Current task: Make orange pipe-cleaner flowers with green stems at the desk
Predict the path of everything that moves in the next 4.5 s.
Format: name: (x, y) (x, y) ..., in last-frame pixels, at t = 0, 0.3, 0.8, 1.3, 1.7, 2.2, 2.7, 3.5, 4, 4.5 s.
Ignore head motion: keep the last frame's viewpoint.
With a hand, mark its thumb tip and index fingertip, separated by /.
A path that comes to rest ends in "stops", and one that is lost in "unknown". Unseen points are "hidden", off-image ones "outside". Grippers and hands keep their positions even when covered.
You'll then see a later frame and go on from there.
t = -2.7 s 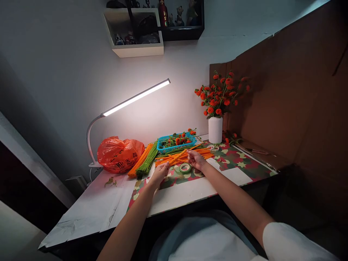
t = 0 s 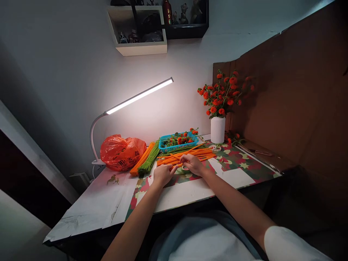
folded orange pipe-cleaner piece: (177, 165) (177, 161) (178, 163) (178, 164) (178, 160) (180, 157) (180, 157) (181, 166) (174, 162) (173, 163)
right hand: (183, 163)/(181, 163) (182, 163)/(181, 161) (182, 163)/(188, 156) (182, 161)/(188, 156) (179, 158)/(187, 157) (182, 155)/(191, 155) (182, 154)/(189, 153) (184, 158)/(184, 159) (172, 156)/(171, 156) (172, 158)/(172, 156)

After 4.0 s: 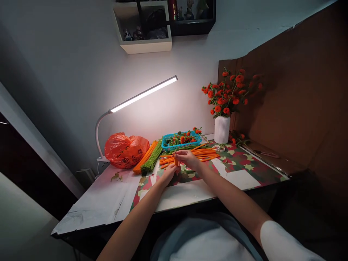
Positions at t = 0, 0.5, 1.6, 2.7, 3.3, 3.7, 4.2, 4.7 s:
left hand: (179, 167)/(178, 171) (178, 168)/(180, 171) (177, 161)/(178, 158) (179, 160)/(181, 163) (179, 160)/(181, 162) (178, 159)/(181, 159) (179, 159)/(181, 160) (175, 173)/(178, 168)
right hand: (175, 156)/(174, 155) (174, 158)/(174, 156) (174, 165)/(175, 169) (176, 171)/(175, 173) (175, 168)/(176, 170) (182, 159)/(181, 159) (172, 151)/(171, 151) (173, 151)/(172, 151)

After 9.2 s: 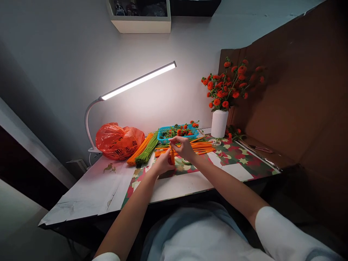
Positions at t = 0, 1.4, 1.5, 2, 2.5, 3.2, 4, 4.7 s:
folded orange pipe-cleaner piece: (172, 154) (180, 147) (180, 148) (170, 147) (166, 150) stops
left hand: (174, 166)/(175, 156) (174, 155)/(172, 151) (173, 155)/(172, 152) (157, 145)/(157, 145) (154, 146)/(153, 146) (153, 147)/(153, 146) (155, 145)/(155, 148) (155, 146)/(156, 145)
right hand: (170, 143)/(168, 143) (189, 137)/(192, 139) (188, 139)/(191, 140) (182, 144)/(185, 147) (177, 154)/(180, 153) (174, 157)/(176, 156) stops

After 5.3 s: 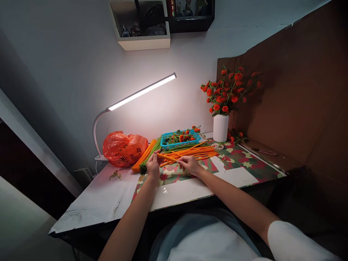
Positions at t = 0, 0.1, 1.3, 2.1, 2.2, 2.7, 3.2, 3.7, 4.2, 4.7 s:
left hand: (157, 150)/(160, 150) (157, 150)/(161, 150) (172, 158)/(172, 153) (174, 158)/(175, 156) (174, 158)/(175, 156) (175, 160)/(177, 160) (175, 160)/(174, 163) (175, 160)/(178, 160) (176, 159)/(177, 161) (174, 158)/(175, 156)

